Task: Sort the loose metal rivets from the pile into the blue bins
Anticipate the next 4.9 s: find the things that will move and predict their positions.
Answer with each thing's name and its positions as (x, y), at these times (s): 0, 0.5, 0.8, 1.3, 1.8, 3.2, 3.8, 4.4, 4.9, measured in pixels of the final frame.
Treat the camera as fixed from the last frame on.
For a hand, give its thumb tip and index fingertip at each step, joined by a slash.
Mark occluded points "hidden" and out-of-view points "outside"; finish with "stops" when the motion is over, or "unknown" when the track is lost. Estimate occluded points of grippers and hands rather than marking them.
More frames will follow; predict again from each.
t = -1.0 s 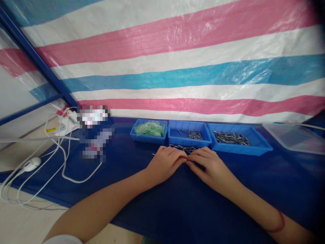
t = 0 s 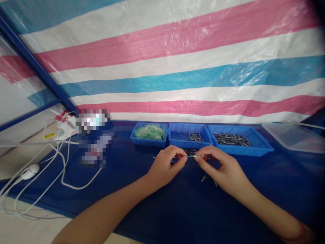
metal rivet: (193, 156) (203, 150) hidden hidden hidden hidden hidden hidden hidden
metal rivet: hidden hidden hidden (179, 186) (179, 186) (192, 162) (196, 160) hidden hidden
left hand: (186, 159)/(187, 159) (183, 163)/(186, 158) (177, 161)/(179, 157) (173, 175)/(171, 158) (198, 192)/(187, 160) (191, 163)/(191, 162) (190, 163)/(193, 161) (204, 192)/(200, 175) (190, 171)/(192, 169)
right hand: (197, 159)/(196, 159) (208, 150)/(206, 154) (245, 131)/(243, 130) (218, 143)/(216, 138) (205, 179)/(206, 163) (193, 166)/(190, 169) (204, 156)/(207, 164) (222, 139)/(220, 137) (199, 161)/(196, 161)

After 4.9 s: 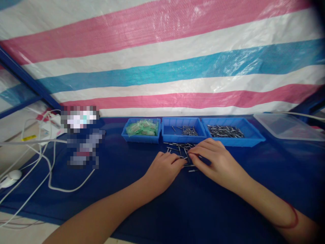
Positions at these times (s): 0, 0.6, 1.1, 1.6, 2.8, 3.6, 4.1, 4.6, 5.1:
metal rivet: hidden (185, 156) (185, 159) (216, 123) hidden hidden hidden hidden hidden
left hand: (183, 167)/(186, 164) (186, 161)/(186, 158) (189, 163)/(184, 162) (181, 161)/(178, 154) (179, 158)/(184, 157) (189, 164)/(187, 163) (182, 158)/(181, 153) (183, 178)/(181, 171) (184, 160)/(184, 162)
right hand: (192, 156)/(188, 157) (189, 156)/(186, 157) (190, 160)/(188, 162) (223, 132)/(223, 136) (187, 160)/(184, 161) (188, 159)/(189, 159) (189, 156)/(186, 156) (232, 127)/(230, 128) (188, 162)/(184, 160)

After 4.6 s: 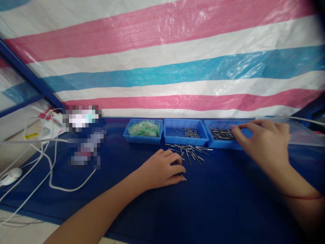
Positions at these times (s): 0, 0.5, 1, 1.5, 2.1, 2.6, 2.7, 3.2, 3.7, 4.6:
metal rivet: hidden (189, 160) (184, 155) (188, 154) hidden hidden hidden hidden hidden hidden
metal rivet: hidden hidden hidden hidden hidden hidden hidden (183, 157) (186, 155) (216, 132)
left hand: (186, 180)/(184, 173) (187, 162)/(187, 164) (181, 155)/(182, 152) (181, 156)/(184, 153) (185, 165)/(187, 158) (182, 162)/(186, 160) (181, 160)/(185, 157) (181, 157)/(185, 155) (183, 156)/(185, 154) (188, 169)/(186, 155)
right hand: (236, 130)/(233, 131) (192, 164)/(187, 162) (188, 158)/(185, 161) (190, 156)/(189, 155) (235, 128)/(232, 127) (208, 144)/(207, 137) (197, 154)/(194, 147) (187, 159)/(183, 158) (188, 160)/(183, 158) (223, 136)/(223, 136)

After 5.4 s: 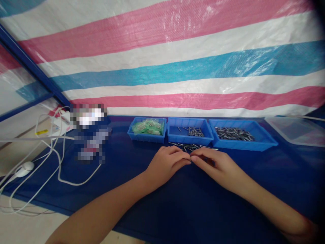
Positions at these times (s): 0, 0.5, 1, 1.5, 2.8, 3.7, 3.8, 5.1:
left hand: (190, 162)/(191, 160) (193, 161)/(189, 159) (190, 158)/(190, 157) (190, 160)/(190, 159) (187, 156)/(188, 157) (195, 164)/(193, 164) (195, 165)/(193, 163) (187, 166)/(186, 166)
right hand: (193, 157)/(191, 160) (191, 161)/(190, 168) (191, 160)/(187, 164) (193, 160)/(195, 160) (189, 164)/(184, 161) (195, 161)/(193, 161) (195, 162)/(193, 162) (250, 131)/(253, 134)

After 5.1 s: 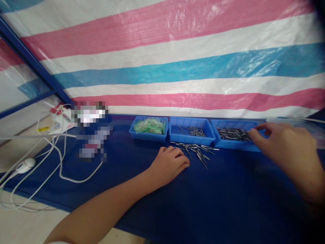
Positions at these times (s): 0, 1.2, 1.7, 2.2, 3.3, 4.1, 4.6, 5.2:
metal rivet: hidden (195, 155) (192, 155) (239, 122) hidden hidden hidden hidden
metal rivet: hidden hidden hidden hidden hidden (194, 156) (192, 149) hidden
left hand: (189, 165)/(188, 165) (193, 161)/(195, 161) (193, 159)/(189, 158) (187, 164)/(187, 157) (187, 150)/(192, 150) (195, 162)/(195, 163) (190, 154)/(187, 152) (180, 154)/(181, 153)
right hand: (253, 131)/(256, 135) (198, 155)/(197, 155) (198, 158)/(196, 159) (248, 128)/(245, 132) (188, 167)/(184, 169) (196, 156)/(196, 158) (202, 153)/(200, 154) (242, 128)/(239, 127)

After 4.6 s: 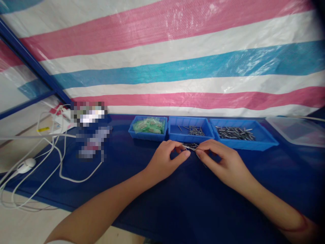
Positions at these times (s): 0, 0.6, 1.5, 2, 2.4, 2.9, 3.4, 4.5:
metal rivet: hidden hidden (192, 154) (186, 152) (237, 122) hidden hidden hidden
left hand: (188, 154)/(185, 152) (178, 154)/(179, 152) (192, 158)/(194, 155) (191, 157)/(187, 153) (185, 160)/(185, 150) (179, 153)/(180, 146) (181, 151)/(181, 152) (191, 159)/(185, 157)
right hand: (200, 152)/(198, 154) (239, 127)/(237, 126) (194, 156)/(195, 157) (195, 158)/(193, 157) (243, 128)/(244, 130) (229, 133)/(231, 132) (195, 155)/(194, 151) (195, 158)/(192, 157)

